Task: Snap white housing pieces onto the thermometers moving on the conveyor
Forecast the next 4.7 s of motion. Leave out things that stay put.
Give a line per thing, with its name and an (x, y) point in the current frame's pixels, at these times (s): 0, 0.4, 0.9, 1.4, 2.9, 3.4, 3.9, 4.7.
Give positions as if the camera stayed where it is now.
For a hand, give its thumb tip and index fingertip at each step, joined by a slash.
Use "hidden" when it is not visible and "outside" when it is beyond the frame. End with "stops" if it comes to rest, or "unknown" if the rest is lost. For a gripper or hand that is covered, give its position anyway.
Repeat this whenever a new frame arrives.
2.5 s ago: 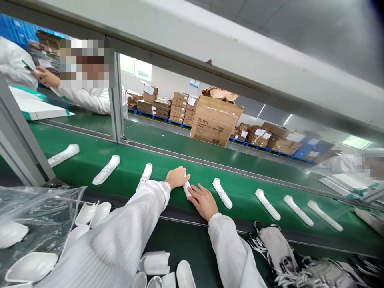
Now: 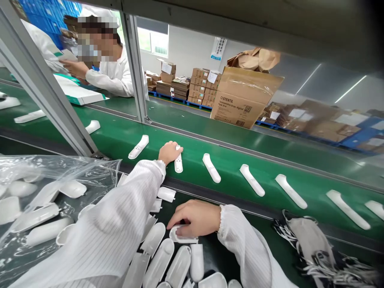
white thermometer: (178, 160) (183, 161) (192, 163) (202, 166) (231, 173) (248, 178) stops
white thermometer: (139, 146) (139, 146) (139, 146) (139, 146) (139, 146) (198, 165) (207, 163) (237, 171)
white plastic cover: (183, 234) (194, 207) (197, 205) (190, 205) (228, 178) hidden hidden hidden
white plastic cover: hidden hidden hidden hidden hidden (215, 219) (207, 170) (239, 179)
left hand: (182, 147)/(178, 148) (188, 149)/(183, 150) (195, 150)/(191, 152) (203, 153)/(199, 154) (226, 161)/(223, 158) (198, 146)/(196, 146) (207, 155)/(206, 153) (209, 149)/(209, 144)
right hand: (177, 236)/(167, 230) (197, 199)/(178, 199) (199, 197)/(185, 197) (198, 202)/(187, 198) (230, 183)/(226, 173) (203, 204)/(200, 200) (207, 175)/(202, 166) (195, 192)/(190, 181)

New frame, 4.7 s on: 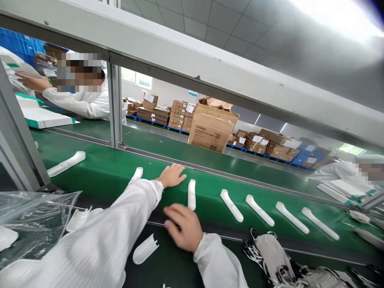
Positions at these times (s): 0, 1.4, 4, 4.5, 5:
white thermometer: (136, 176) (156, 189) hidden hidden hidden
white plastic cover: (145, 249) (160, 196) hidden hidden hidden
clear plastic bag of white covers: (30, 224) (30, 224) hidden hidden (21, 233)
left hand: (185, 176)/(185, 170) (165, 177)/(164, 177) unknown
right hand: (168, 225)/(163, 212) (158, 199)/(160, 194) unknown

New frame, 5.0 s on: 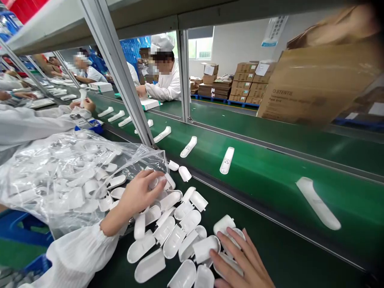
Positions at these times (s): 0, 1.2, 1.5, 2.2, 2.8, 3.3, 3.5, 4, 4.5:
white thermometer: (227, 160) (227, 160) (265, 165) (307, 177) stops
white thermometer: (188, 146) (188, 146) (188, 146) (188, 146) (238, 162) (246, 163) (249, 163) (257, 167) (257, 167)
white thermometer: (162, 134) (162, 134) (162, 134) (162, 134) (162, 134) (162, 134) (162, 134) (214, 154) (221, 161)
white plastic cover: hidden (262, 177) (265, 175) (294, 186) (294, 186) hidden hidden hidden hidden
white plastic cover: hidden (242, 199) (242, 199) (242, 199) (244, 167) (247, 174) (249, 170) (261, 181) hidden
white plastic cover: hidden hidden hidden hidden hidden hidden hidden (217, 197) (226, 172)
left hand: (166, 182)/(165, 178) (221, 184)/(223, 187) (256, 150)/(253, 149) (253, 146)/(250, 140) (240, 153)/(238, 152) (251, 159)/(247, 157) (249, 154)/(247, 147) (220, 148)/(218, 145) (225, 149)/(221, 147)

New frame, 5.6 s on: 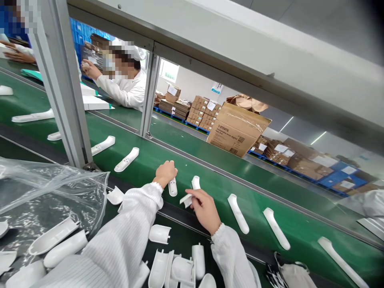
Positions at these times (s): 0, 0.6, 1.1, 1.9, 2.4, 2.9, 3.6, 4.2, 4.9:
white thermometer: (173, 184) (181, 189) (302, 229) stops
white plastic cover: (187, 200) (183, 193) (195, 201) hidden hidden hidden hidden hidden hidden
white plastic cover: hidden (162, 235) (160, 233) (170, 225) (174, 225) (175, 226) (181, 220) (190, 206) (223, 222)
clear plastic bag of white covers: (45, 204) (45, 204) (45, 204) (45, 204) (45, 204) outside (104, 203) stops
left hand: (174, 169)/(173, 168) (184, 174)/(181, 173) (149, 189)/(150, 176) (73, 271)/(94, 239) (40, 252)/(35, 232) outside (64, 258)/(80, 234) (104, 258)/(119, 245) (201, 186)/(198, 193)
right hand: (194, 199)/(184, 194) (183, 202)/(181, 192) (172, 230)/(156, 227) (174, 232)/(167, 213) (173, 236)/(170, 217) (174, 239)/(170, 219) (179, 226)/(176, 208) (189, 212)/(188, 198) (226, 228)/(221, 214)

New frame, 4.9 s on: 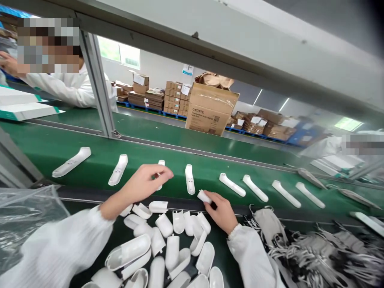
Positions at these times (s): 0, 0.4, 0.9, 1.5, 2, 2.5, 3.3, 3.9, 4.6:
white thermometer: (190, 179) (199, 180) (272, 191) stops
white thermometer: (161, 170) (161, 170) (161, 170) (188, 180) (194, 179) (242, 190) stops
white thermometer: (118, 170) (118, 170) (118, 170) (118, 170) (118, 170) (118, 170) (176, 179) (209, 182) (209, 182)
white thermometer: (71, 162) (71, 162) (71, 162) (71, 162) (71, 162) (71, 162) (71, 162) (110, 168) (168, 178)
white plastic cover: (205, 197) (198, 189) (207, 187) hidden hidden hidden hidden hidden hidden
white plastic cover: hidden hidden hidden (182, 216) (182, 216) (178, 214) (185, 189) (192, 185) hidden
white plastic cover: hidden hidden hidden hidden hidden hidden hidden (158, 207) (172, 183)
left hand: (171, 172)/(172, 179) (199, 169)/(195, 168) (198, 160)/(193, 155) (187, 167)/(183, 167) (195, 170)/(190, 169) (178, 159)/(172, 155) (182, 167)/(177, 167) (170, 151)/(169, 153) (170, 163)/(166, 165)
right hand: (207, 201)/(202, 191) (198, 195)/(196, 187) (206, 200)/(203, 191) (201, 195)/(201, 187) (200, 193)/(196, 183) (183, 217)/(184, 218) (186, 195)/(181, 186) (157, 206)/(154, 201) (178, 187)/(170, 177)

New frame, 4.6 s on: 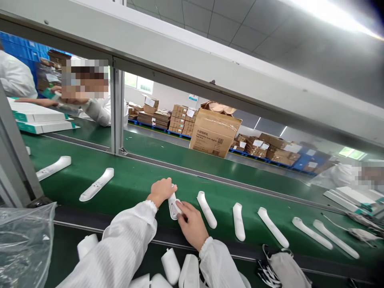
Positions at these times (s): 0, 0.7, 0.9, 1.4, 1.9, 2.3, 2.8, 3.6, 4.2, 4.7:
white thermometer: (173, 205) (178, 202) (192, 209) stops
white thermometer: (97, 185) (97, 185) (97, 185) (97, 185) (129, 197) (141, 202) (157, 205) (177, 202) stops
white thermometer: (53, 168) (53, 168) (53, 168) (53, 168) (53, 168) (53, 168) (53, 168) (53, 168) (136, 199) (138, 204)
white plastic cover: (176, 210) (181, 204) (190, 212) hidden hidden hidden hidden hidden hidden hidden
white plastic cover: hidden (169, 262) (168, 259) (162, 258) (178, 233) (179, 233) (165, 212) hidden hidden hidden
white plastic cover: hidden hidden hidden hidden hidden hidden hidden (138, 259) (171, 212) (158, 213)
left hand: (174, 186)/(170, 187) (176, 182)/(170, 186) (173, 182)/(169, 186) (172, 180)/(169, 186) (147, 183)/(146, 179) (153, 182)/(151, 182) (161, 183)/(158, 184) (151, 168)/(147, 169) (148, 188)/(147, 180) (158, 187)/(153, 187)
right hand: (181, 216)/(174, 203) (182, 221)/(173, 210) (165, 268)/(162, 252) (163, 280)/(158, 252) (180, 245)/(172, 231) (180, 242)/(171, 227) (166, 218)/(164, 205) (152, 236)/(156, 238) (176, 208)/(170, 203) (160, 219)/(156, 209)

